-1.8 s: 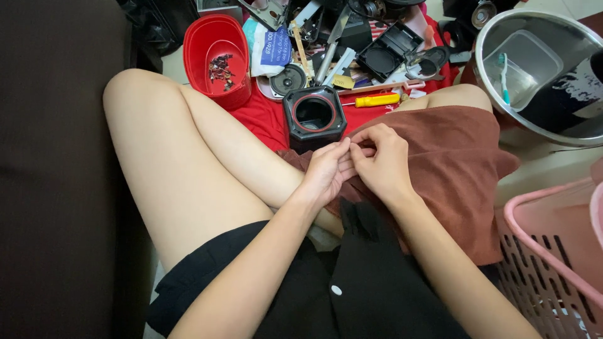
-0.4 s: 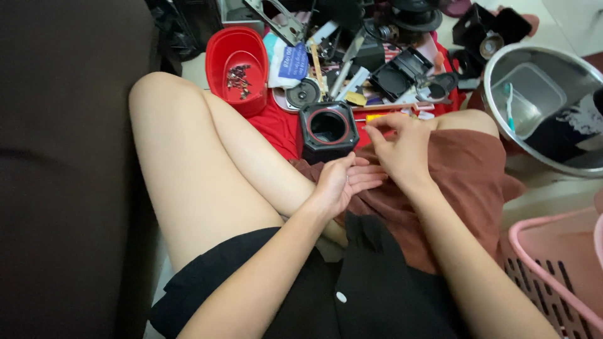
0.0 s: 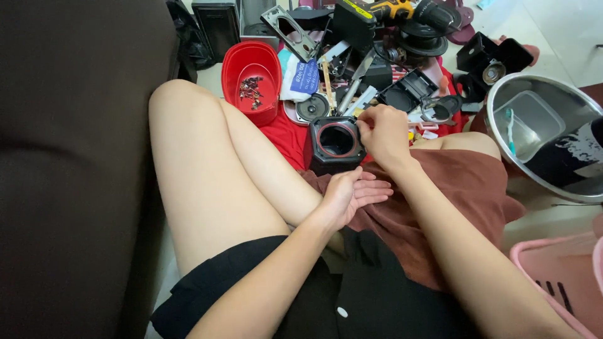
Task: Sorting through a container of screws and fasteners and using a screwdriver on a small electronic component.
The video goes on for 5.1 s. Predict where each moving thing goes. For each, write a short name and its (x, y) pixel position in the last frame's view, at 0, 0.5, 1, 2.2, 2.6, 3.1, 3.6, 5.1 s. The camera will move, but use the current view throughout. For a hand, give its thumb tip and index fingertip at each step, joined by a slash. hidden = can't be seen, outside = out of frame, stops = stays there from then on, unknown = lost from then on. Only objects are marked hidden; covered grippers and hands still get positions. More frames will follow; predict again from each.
left hand: (358, 165)/(373, 177) (358, 165)/(372, 176) (356, 165)/(375, 177) (371, 167)/(378, 175) (371, 170)/(376, 176) (372, 169)/(374, 175) (364, 165)/(372, 169) (356, 162)/(375, 170)
right hand: (360, 125)/(360, 122) (355, 122)/(354, 121) (365, 133)/(366, 128) (370, 180)/(374, 174) (373, 177)/(378, 172) (377, 178)/(378, 170) (325, 151)/(322, 146) (362, 136)/(360, 129)

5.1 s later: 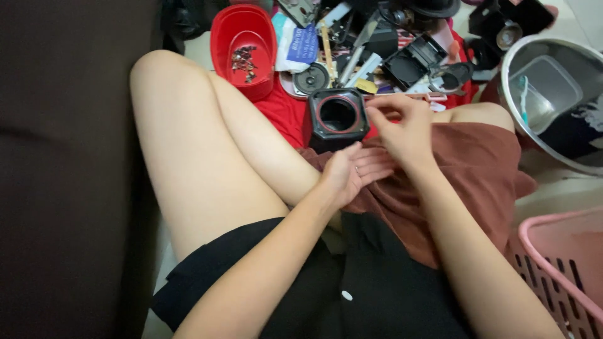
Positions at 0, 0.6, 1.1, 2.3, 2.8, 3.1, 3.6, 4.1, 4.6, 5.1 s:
yellow-handled screwdriver: (392, 107) (392, 107) (392, 107) (392, 107) (392, 107) (392, 107) (392, 107) (392, 107) (392, 107) (374, 104)
left hand: (360, 140)/(380, 149) (356, 140)/(383, 146) (379, 146)/(386, 151) (356, 137)/(374, 146) (354, 137)/(374, 145) (354, 140)/(371, 144) (355, 57)/(348, 57) (375, 107)/(355, 82) (378, 123)/(358, 82) (370, 124)/(356, 87)
right hand: (368, 112)/(366, 105) (366, 177)/(365, 169) (381, 160)/(387, 153) (314, 88)/(319, 87) (313, 90)/(316, 91) (312, 92)/(314, 92) (396, 69)/(393, 80) (393, 108)/(390, 112) (400, 108)/(400, 105) (391, 110)/(392, 108)

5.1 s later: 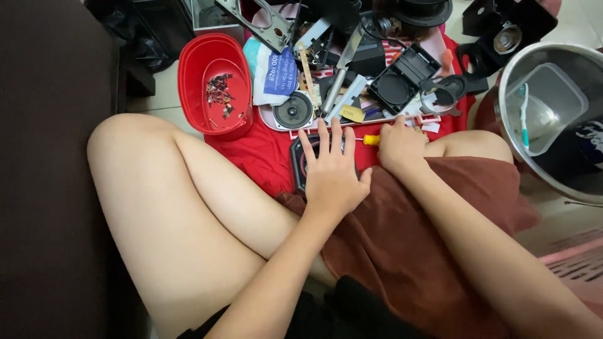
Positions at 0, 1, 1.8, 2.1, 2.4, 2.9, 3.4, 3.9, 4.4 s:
yellow-handled screwdriver: (371, 140) (435, 184) (484, 285) (461, 279) (477, 317) (478, 290) (486, 277) (487, 307) (444, 255)
black speaker housing with red ring: (305, 160) (305, 160) (331, 166) (331, 169) (332, 173) (330, 206) (330, 206) (335, 165) (338, 170)
left hand: (368, 172)/(349, 131) (377, 180)/(341, 141) (363, 198)/(354, 186) (363, 199)/(354, 186) (359, 202)/(354, 191) (418, 201)/(414, 170) (424, 202)/(418, 177) (362, 201)/(320, 127) (364, 211)/(325, 134)
right hand: (390, 140)/(392, 135) (419, 156)/(438, 149) (452, 155)/(473, 136) (433, 154)/(457, 134) (403, 161)/(443, 124) (407, 202)/(465, 182) (428, 172)/(491, 176) (404, 180)/(460, 186) (390, 167)/(427, 166)

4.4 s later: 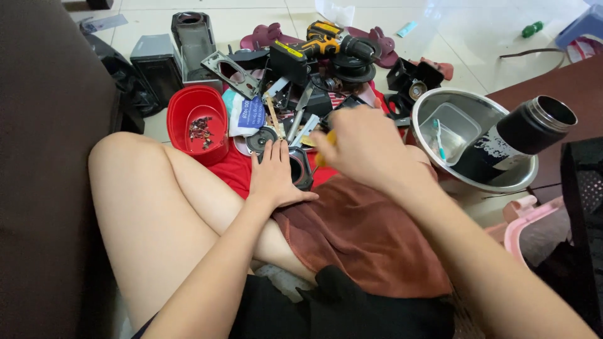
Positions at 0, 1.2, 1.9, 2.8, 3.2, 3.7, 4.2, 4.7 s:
yellow-handled screwdriver: (325, 147) (323, 156) (318, 158) (321, 163) (331, 159) (324, 157) (321, 155) (334, 151)
right hand: (316, 137)/(342, 138) (323, 159)/(336, 131) (316, 146)/(334, 135) (325, 163)/(334, 146) (349, 156)/(335, 144) (338, 161)/(327, 140) (325, 161)/(328, 138) (329, 156)/(343, 137)

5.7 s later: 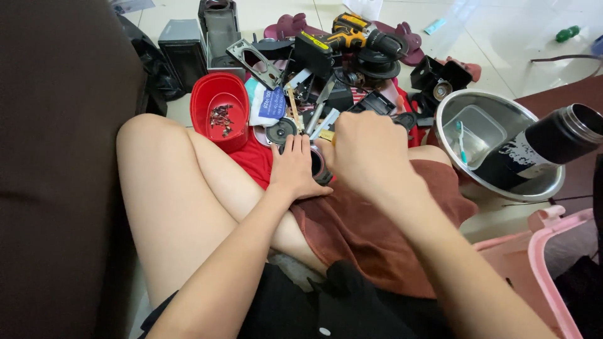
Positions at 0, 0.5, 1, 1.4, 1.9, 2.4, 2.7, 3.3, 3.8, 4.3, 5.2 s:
yellow-handled screwdriver: (334, 143) (340, 149) (407, 149) (388, 171) (406, 157) (372, 157) (365, 154) (358, 150) (356, 156) (353, 153) (346, 152)
black speaker housing with red ring: (316, 163) (315, 163) (313, 166) (303, 156) (311, 164) (317, 165) stops
left hand: (330, 191)/(305, 137) (330, 190)/(303, 137) (328, 196)/(303, 136) (322, 190)/(322, 170) (330, 185)/(297, 135) (330, 190)/(307, 141) stops
right hand: (329, 142)/(350, 141) (329, 140)/(352, 134) (423, 134)/(428, 154) (403, 160)/(400, 173) (422, 141)/(422, 157) (370, 134)/(379, 149) (360, 136)/(374, 147) (348, 145)/(365, 144) (359, 166)/(359, 151) (351, 162)/(356, 137) (356, 161)/(356, 139)

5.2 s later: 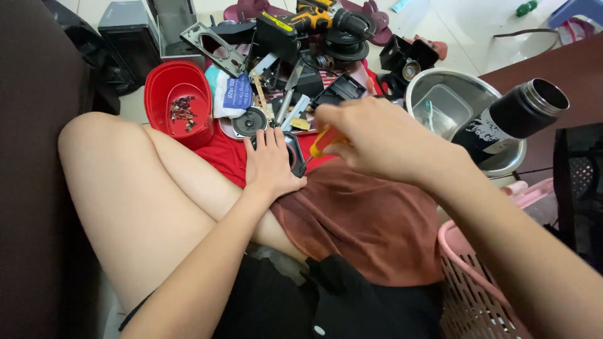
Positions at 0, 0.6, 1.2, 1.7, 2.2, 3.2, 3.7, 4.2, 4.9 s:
yellow-handled screwdriver: (320, 143) (321, 138) (328, 149) (321, 149) (311, 149) (309, 150) (316, 150) (321, 153) hidden
left hand: (302, 179)/(276, 131) (304, 180)/(277, 131) (304, 182)/(276, 132) (305, 183)/(278, 133) (303, 181)/(275, 132) (301, 180)/(276, 131) (304, 181)/(276, 131) (306, 182)/(283, 129) (344, 150)/(335, 136)
right hand: (332, 153)/(331, 129) (318, 133)/(338, 132) (331, 127)/(355, 122) (319, 142)/(335, 135) (323, 157)/(315, 143) (315, 156)/(310, 141) (321, 161)/(323, 141) (328, 125)/(340, 127) (317, 126)/(333, 118)

